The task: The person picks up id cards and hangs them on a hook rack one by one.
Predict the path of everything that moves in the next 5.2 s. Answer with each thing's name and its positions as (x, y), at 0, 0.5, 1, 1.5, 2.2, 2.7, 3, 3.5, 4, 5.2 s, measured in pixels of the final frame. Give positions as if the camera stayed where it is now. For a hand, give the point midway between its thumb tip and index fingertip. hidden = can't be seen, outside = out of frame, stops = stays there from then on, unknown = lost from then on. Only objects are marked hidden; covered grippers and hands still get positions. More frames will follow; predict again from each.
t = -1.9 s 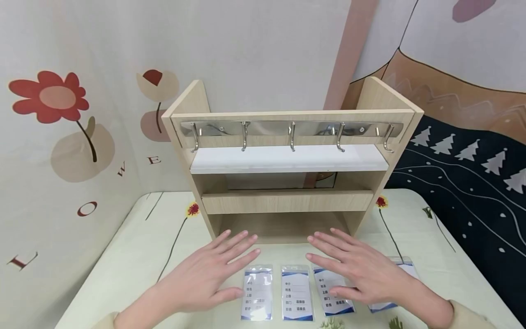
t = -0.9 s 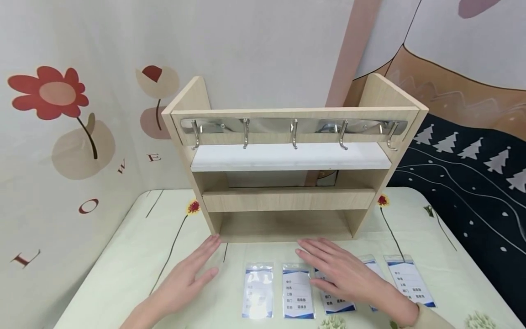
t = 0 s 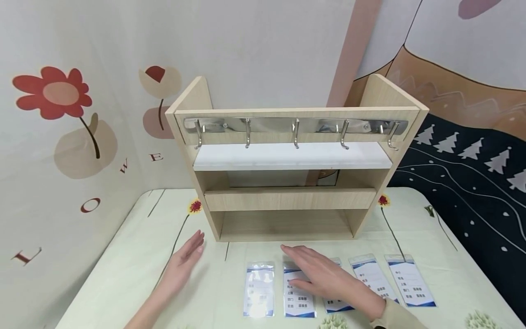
blue and white ID card: (259, 290) (259, 290) (259, 290) (259, 290) (259, 290) (259, 290) (259, 290) (259, 289) (260, 289) (264, 268)
left hand: (194, 239) (199, 236) (208, 235) stops
right hand: (278, 265) (269, 265) (260, 269) (258, 274) (258, 276) (258, 276) (258, 277) (257, 278) (258, 275) (266, 249)

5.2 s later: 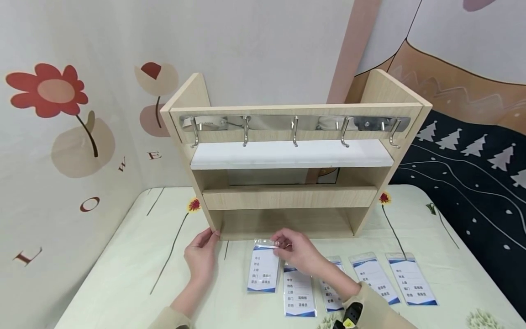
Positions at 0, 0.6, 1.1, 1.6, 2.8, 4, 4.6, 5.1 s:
blue and white ID card: (264, 267) (265, 260) (266, 259) (270, 254) (272, 240) (265, 225) (253, 214) (251, 209)
right hand: (266, 248) (268, 244) (269, 243) (271, 238) (271, 225) (264, 213) (251, 203) (248, 199)

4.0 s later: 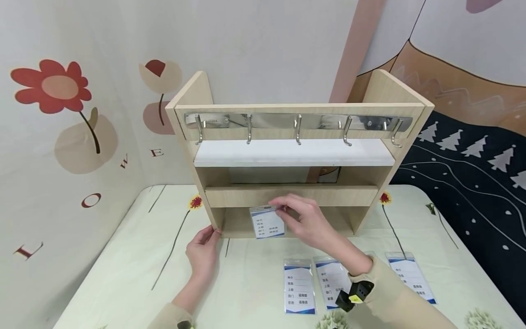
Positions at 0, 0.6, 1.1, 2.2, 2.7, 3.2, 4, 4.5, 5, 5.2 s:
blue and white ID card: (267, 222) (255, 212) (254, 207) (245, 192) (242, 184) (238, 179) (222, 172) (208, 168) (200, 164) (200, 164)
right hand: (266, 211) (253, 201) (250, 197) (244, 182) (240, 174) (237, 168) (223, 156) (211, 151) (201, 150) (201, 149)

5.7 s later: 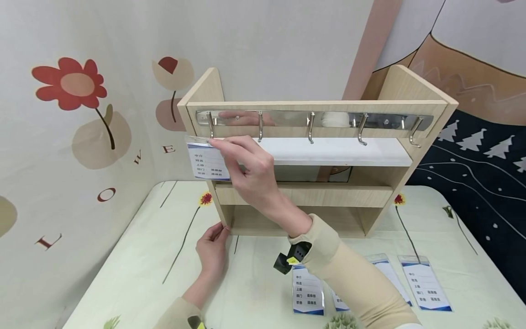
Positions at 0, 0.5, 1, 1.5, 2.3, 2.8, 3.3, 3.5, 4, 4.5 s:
right hand: (209, 146) (209, 144) (208, 144) (215, 144) (259, 190) (281, 234) (296, 254) (298, 260) (300, 268) (300, 271)

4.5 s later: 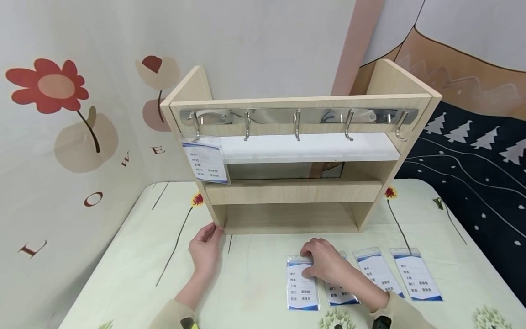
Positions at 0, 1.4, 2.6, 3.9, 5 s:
blue and white ID card: (302, 283) (302, 284) (298, 281) (297, 259) (289, 240)
right hand: (294, 267) (294, 269) (289, 260) (288, 241) (285, 225)

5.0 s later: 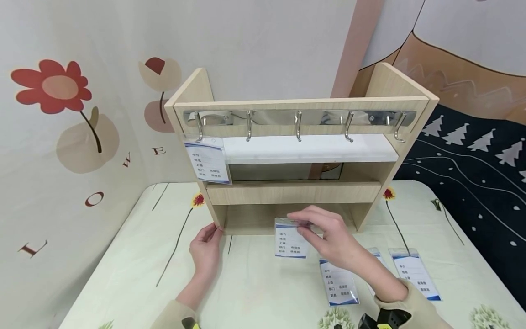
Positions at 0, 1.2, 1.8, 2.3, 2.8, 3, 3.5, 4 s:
blue and white ID card: (290, 239) (271, 222) (266, 199) (260, 184) (252, 168) (250, 167) stops
right hand: (285, 225) (265, 206) (260, 182) (254, 164) (248, 149) (247, 148) (244, 144) (241, 141)

